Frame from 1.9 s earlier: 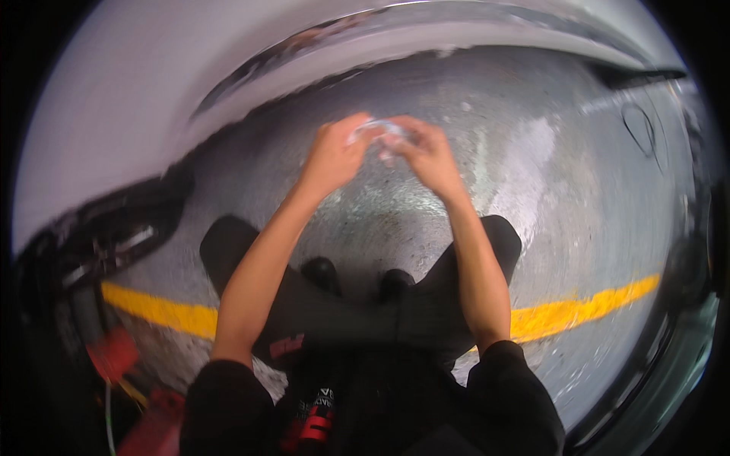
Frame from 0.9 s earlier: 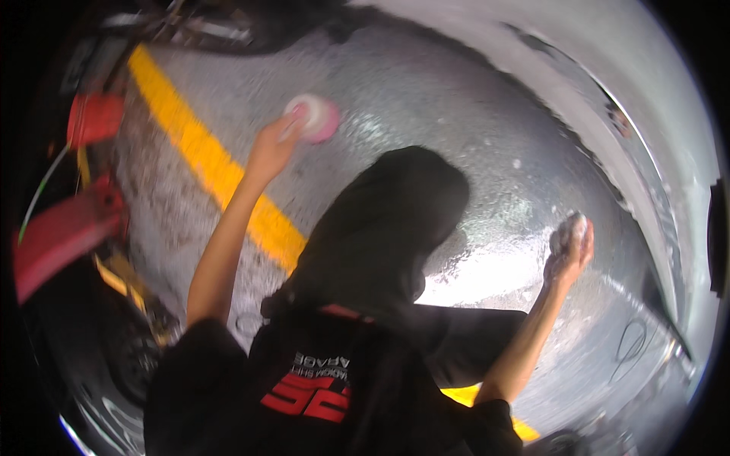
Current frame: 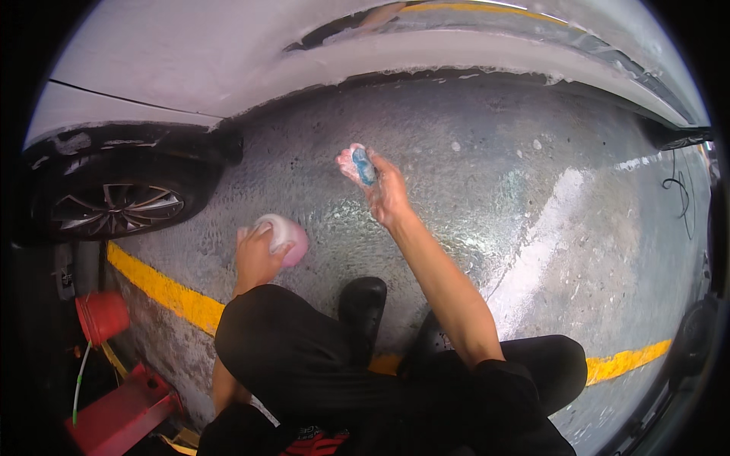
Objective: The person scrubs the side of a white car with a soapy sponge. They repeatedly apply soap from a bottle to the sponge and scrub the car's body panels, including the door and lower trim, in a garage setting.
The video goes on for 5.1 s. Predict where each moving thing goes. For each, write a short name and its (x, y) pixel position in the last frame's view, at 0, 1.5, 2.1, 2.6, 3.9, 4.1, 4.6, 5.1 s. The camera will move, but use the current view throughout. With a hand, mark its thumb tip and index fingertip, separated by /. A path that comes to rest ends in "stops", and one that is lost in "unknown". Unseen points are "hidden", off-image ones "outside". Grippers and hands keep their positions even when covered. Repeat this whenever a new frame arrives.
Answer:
small blue sponge: (364, 166) (438, 145) (415, 130) (433, 14) hidden hidden hidden (451, 30)
plastic bottle of pink soap: (283, 241) (397, 172) (385, 170) (388, 210) (396, 225) stops
left hand: (290, 244)/(275, 230) (430, 178)/(416, 154) (407, 169)/(390, 146) (371, 225)/(380, 205) (327, 142)/(345, 103) (321, 140)/(337, 105) (347, 160)/(372, 119) (295, 94)/(328, 30)
right hand: (370, 150)/(353, 149) (462, 115)/(435, 107) (436, 117)/(416, 106) (408, 17)/(469, 16) (495, 42)/(531, 53) (366, 39)/(428, 23) (484, 28)/(537, 37) (441, 38)/(465, 33)

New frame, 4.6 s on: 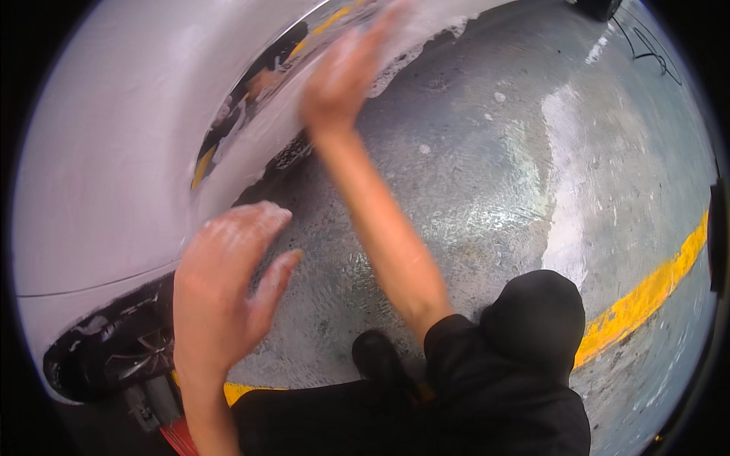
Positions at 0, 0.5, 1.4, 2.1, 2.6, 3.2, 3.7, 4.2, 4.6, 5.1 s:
small blue sponge: hidden (318, 61) (258, 113) (232, 157) (204, 202) (234, 159) (216, 194) (210, 195) (195, 211) (213, 181)
left hand: (288, 257)/(281, 214) (240, 202)/(219, 141) (239, 196)/(207, 146) (213, 208)/(168, 161) (206, 229)/(173, 173) (203, 247)/(173, 202) (197, 248)/(174, 204) (200, 250)/(179, 205) (190, 259)/(165, 216) (239, 277)/(227, 241)
right hand: (339, 36)/(394, 2) (316, 75)/(332, 53) (263, 123)/(273, 104) (241, 170)/(238, 160) (228, 195)/(217, 188) (232, 180)/(223, 176) (229, 191)/(214, 186) (226, 196)/(209, 195) (207, 215)/(183, 221) (225, 188)/(213, 176)

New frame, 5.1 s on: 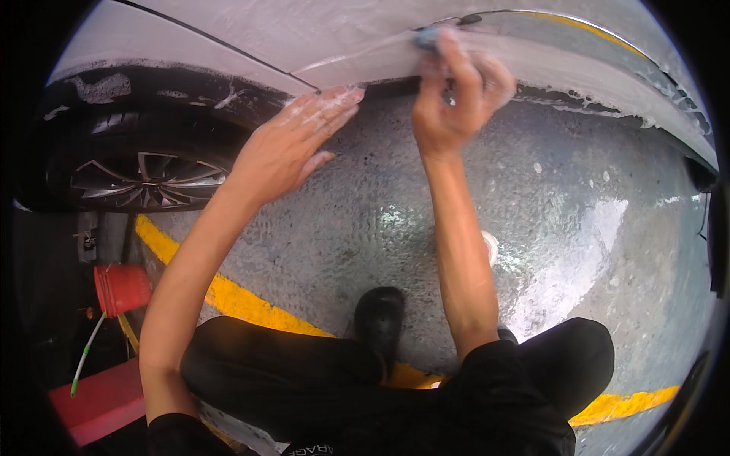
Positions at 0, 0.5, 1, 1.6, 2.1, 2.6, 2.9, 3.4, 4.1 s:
small blue sponge: (428, 39) (332, 86) (318, 88) (480, 75) (399, 71) (459, 70) (510, 71) (488, 65) (452, 58)
left hand: (327, 152)/(353, 107) (286, 82)/(292, 9) (305, 88)/(318, 20) (360, 94)/(377, 4) (380, 87)/outside (330, 58)/outside (403, 88)/outside (404, 80)/outside (356, 82)/(390, 4)
right hand: (425, 56)/(444, 36) (347, 96)/(317, 93) (346, 94)/(319, 92) (484, 86)/(479, 80) (420, 90)/(397, 81) (465, 86)/(449, 76) (485, 82)/(478, 74) (518, 69)/(522, 54) (459, 77)/(449, 65)

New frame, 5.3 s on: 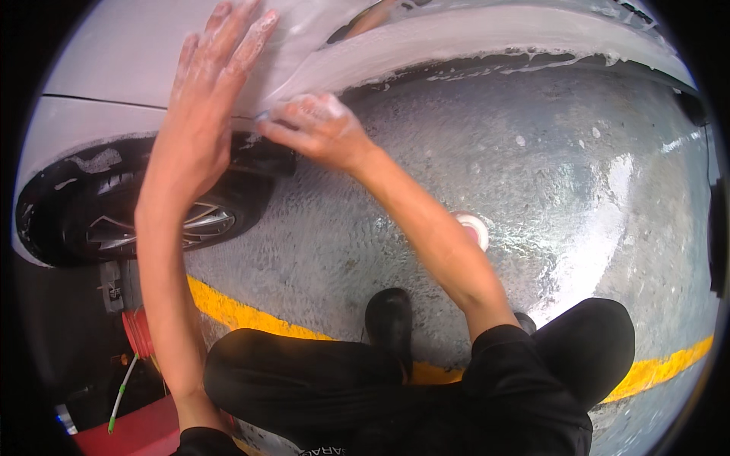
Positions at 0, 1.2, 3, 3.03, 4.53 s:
small blue sponge: (266, 119) (374, 28) (404, 47) (407, 45) hidden
left hand: (215, 96)/(281, 23) (302, 48)/outside (342, 77)/outside (342, 78)/outside (442, 39)/outside
right hand: (283, 128)/(262, 131) (410, 48)/(374, 34) (405, 57)/(424, 44) (420, 53)/(438, 41) (573, 27)/(589, 20)

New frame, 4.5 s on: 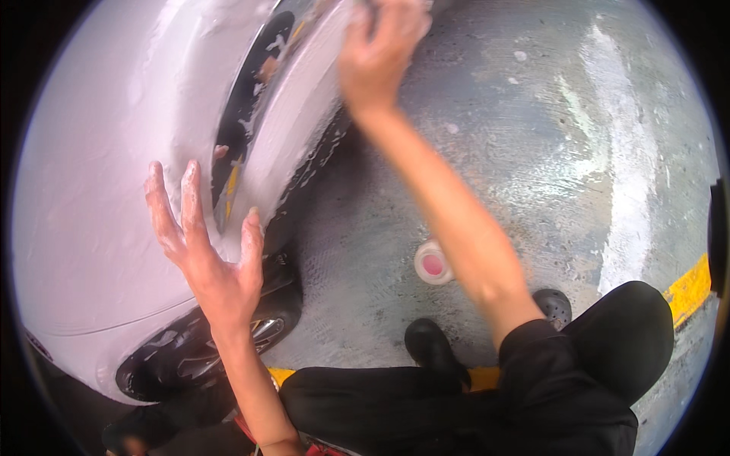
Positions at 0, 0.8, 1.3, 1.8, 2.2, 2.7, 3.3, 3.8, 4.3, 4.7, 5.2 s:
small blue sponge: hidden hidden (289, 156) (309, 112) (385, 17) outside outside (336, 12) outside (348, 16) (352, 11)
left hand: (246, 215)/(195, 163) (301, 189)/(320, 141) (296, 326)/(280, 309) (367, 316)/(364, 275) (331, 316)/(325, 274) (339, 289)/(337, 253) (319, 256)/(318, 235) (314, 264)/(315, 242) (315, 263)/(319, 240) (315, 256)/(321, 235) (320, 250)/(327, 228)
right hand: (350, 30)/(353, 4) outside (282, 168)/(305, 121) (290, 152)/(322, 101) (363, 35)/(403, 5) (384, 20)/outside outside (374, 3)/outside outside outside outside

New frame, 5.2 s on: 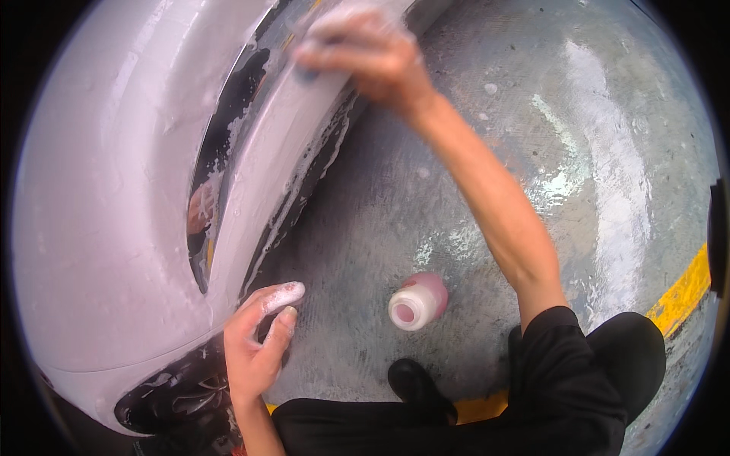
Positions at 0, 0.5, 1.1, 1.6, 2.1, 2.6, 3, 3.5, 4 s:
small blue sponge: (306, 71) (336, 25) (324, 39) hidden hidden hidden hidden hidden hidden
left hand: (289, 313)/(295, 292) (289, 315)/(293, 294) (283, 312)/(289, 293) (272, 310)/(278, 291) (236, 246)/(242, 217) (223, 121)/(248, 59) (166, 163)/(189, 103) (168, 173)/(186, 118) (336, 442)/(336, 438)
right hand: (333, 43)/(303, 51) (354, 25)/(329, 20) (347, 53)/(316, 43) (309, 100)/(278, 79) (356, 6)/outside outside outside (312, 34)/outside outside

